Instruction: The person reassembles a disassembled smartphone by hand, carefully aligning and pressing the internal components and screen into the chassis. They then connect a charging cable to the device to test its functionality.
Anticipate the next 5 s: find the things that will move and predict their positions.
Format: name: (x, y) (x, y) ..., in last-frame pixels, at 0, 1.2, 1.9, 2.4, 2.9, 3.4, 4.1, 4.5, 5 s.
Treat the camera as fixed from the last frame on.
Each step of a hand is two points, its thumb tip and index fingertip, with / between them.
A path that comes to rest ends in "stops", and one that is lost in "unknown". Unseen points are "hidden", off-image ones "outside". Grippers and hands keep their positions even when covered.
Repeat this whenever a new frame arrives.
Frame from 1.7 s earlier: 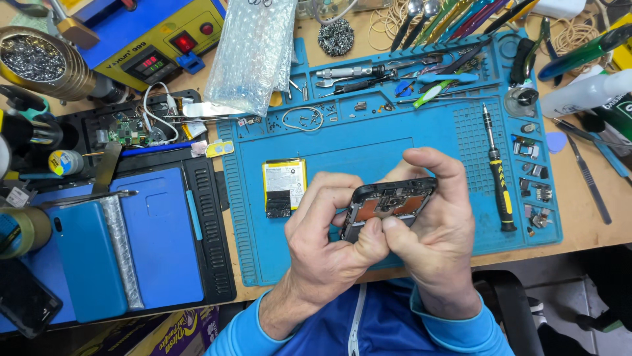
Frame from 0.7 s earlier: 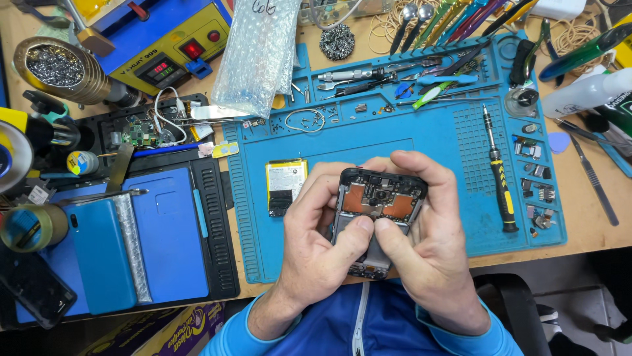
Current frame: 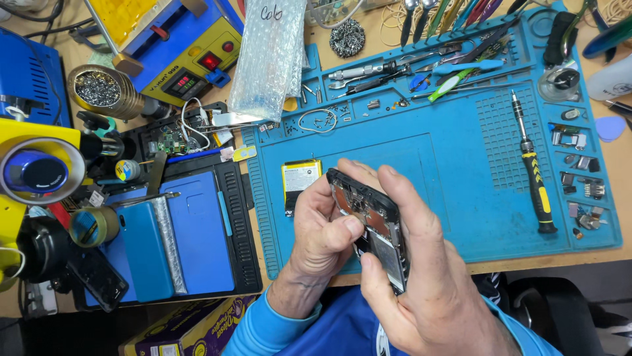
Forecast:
opened smartphone chassis: (371, 227) (390, 220) (369, 209) (376, 198) (386, 201) (372, 201) (370, 198) (366, 197) (369, 205)
left hand: (360, 227)/(369, 196) (386, 231)/(376, 224) (365, 209)/(358, 179) (359, 191)/(352, 182) (372, 198)/(364, 188) (361, 200)/(353, 194) (357, 206)/(345, 185) (350, 202)/(340, 191) (352, 209)/(348, 191)
right hand: (367, 260)/(384, 177) (390, 230)/(416, 165) (389, 228)/(384, 174) (411, 256)/(408, 188) (393, 236)/(391, 173) (373, 220)/(383, 162) (363, 218)/(371, 172) (359, 224)/(371, 172) (381, 234)/(385, 176)

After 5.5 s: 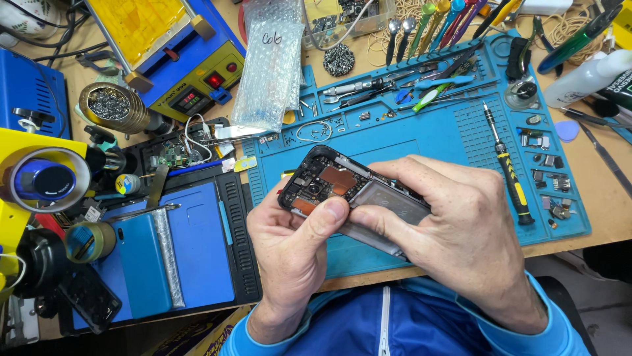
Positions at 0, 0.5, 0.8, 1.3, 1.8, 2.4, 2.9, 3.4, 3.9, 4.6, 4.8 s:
opened smartphone chassis: (355, 201) (353, 202) (356, 203) (355, 217) (353, 224) (344, 241) (341, 234) (351, 217) (362, 203) (360, 212) (357, 214)
left hand: (337, 208)/(331, 198) (337, 216)/(330, 210) (340, 217)/(331, 208) (339, 232)/(336, 220) (339, 242)/(336, 229) (327, 251)/(326, 220) (329, 245)/(328, 216) (330, 237)/(323, 178) (346, 214)/(341, 203) (343, 214)/(339, 213) (338, 216)/(333, 215)
right hand: (354, 214)/(369, 177) (349, 216)/(371, 208) (349, 217)/(377, 216) (356, 227)/(368, 217) (358, 239)/(370, 211) (384, 259)/(361, 222) (398, 246)/(358, 216) (388, 233)/(374, 200) (392, 229)/(384, 199) (390, 244)/(387, 213) (386, 245)/(384, 214)

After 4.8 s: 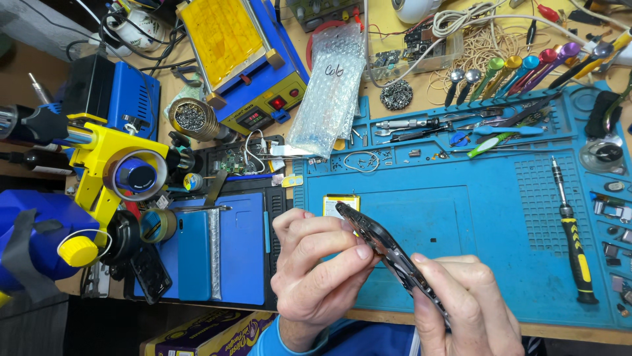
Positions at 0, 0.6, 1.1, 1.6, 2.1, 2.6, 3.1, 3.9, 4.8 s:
left hand: (374, 258)/(369, 258) (368, 264)/(370, 262) (367, 265)/(369, 263) (370, 261)/(374, 261) (375, 254)/(370, 265) (373, 266)/(376, 266) (374, 269)/(374, 269) (364, 260)/(372, 248) (373, 273)/(373, 225)
right hand: (418, 295)/(420, 263) (414, 302)/(419, 271) (414, 305)/(419, 275) (414, 302)/(421, 275) (415, 305)/(420, 276) (415, 307)/(419, 279) (416, 308)/(420, 282) (421, 300)/(412, 262) (446, 285)/(440, 244)

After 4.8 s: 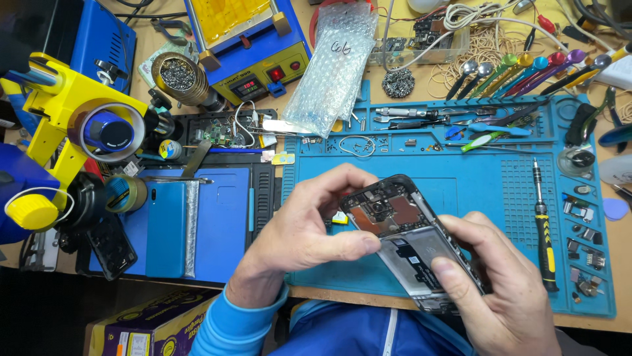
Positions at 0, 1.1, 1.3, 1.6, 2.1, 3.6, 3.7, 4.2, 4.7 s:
opened smartphone chassis: (405, 240) (421, 227) (432, 227) (429, 218) (426, 221) (438, 236) (437, 236) (441, 234) (442, 231)
left hand: (380, 251)/(381, 204) (394, 292)/(403, 286) (384, 291)/(398, 290) (383, 283)/(396, 287) (417, 254)/(391, 249) (427, 239)/(429, 232) stops
right hand: (442, 267)/(437, 229) (436, 265)/(466, 228) (435, 263)/(474, 235) (434, 254)/(471, 208) (418, 263)/(478, 216) (509, 265)/(471, 182) (510, 263)/(471, 181) (509, 259)/(468, 177) (511, 249)/(467, 173)

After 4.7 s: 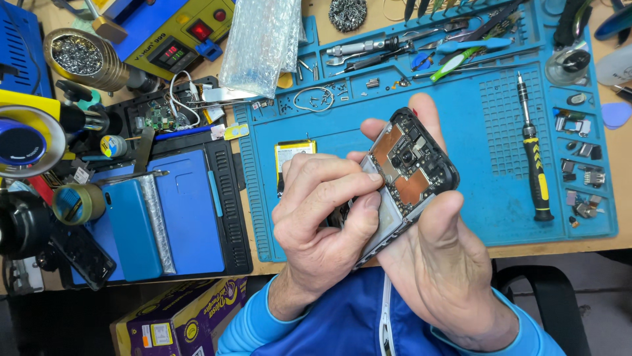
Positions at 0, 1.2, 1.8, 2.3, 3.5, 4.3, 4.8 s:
opened smartphone chassis: (391, 188) (390, 190) (389, 191) (385, 195) (382, 203) (382, 219) (406, 195)
left hand: (376, 195)/(376, 187) (373, 200)/(374, 189) (375, 201)/(377, 191) (364, 208)/(375, 201) (368, 243)/(365, 192) (377, 258)/(376, 206) (341, 247)/(339, 171)
right hand: (459, 204)/(420, 109) (459, 208)/(411, 114) (447, 212)/(409, 119) (387, 220)/(391, 128) (389, 214)/(406, 192) (386, 226)/(414, 201) (409, 197)/(426, 152)

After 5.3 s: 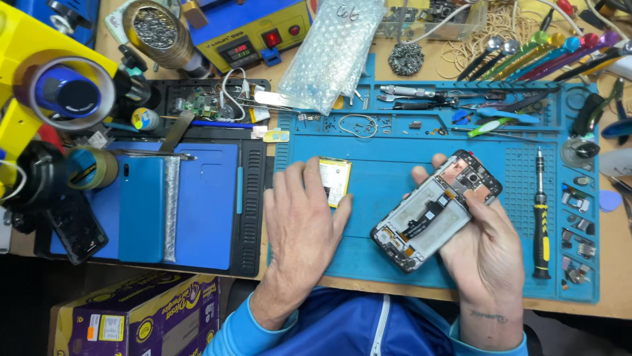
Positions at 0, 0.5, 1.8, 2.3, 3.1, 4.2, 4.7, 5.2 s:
opened smartphone chassis: (436, 210) (446, 201) (468, 212) (470, 218) (481, 219) (481, 213) (477, 214) (473, 214)
yellow-edged phone battery: (333, 182) (344, 193) (452, 230) (456, 237) (463, 236) (463, 230) (456, 227) (449, 226)
left hand: (349, 202)/(315, 166) (333, 196)/(330, 191) (446, 241)/(439, 206) (444, 265)/(446, 210) (447, 256)/(450, 219) (450, 251)/(440, 210) (449, 239)/(435, 217) (458, 243)/(433, 230)
right hand: (468, 204)/(458, 168) (478, 197)/(479, 159) (489, 227)/(512, 171) (483, 216)/(496, 179) (491, 221)/(502, 189) (501, 218)/(516, 187) (488, 223)/(492, 199) (474, 223)/(486, 202)

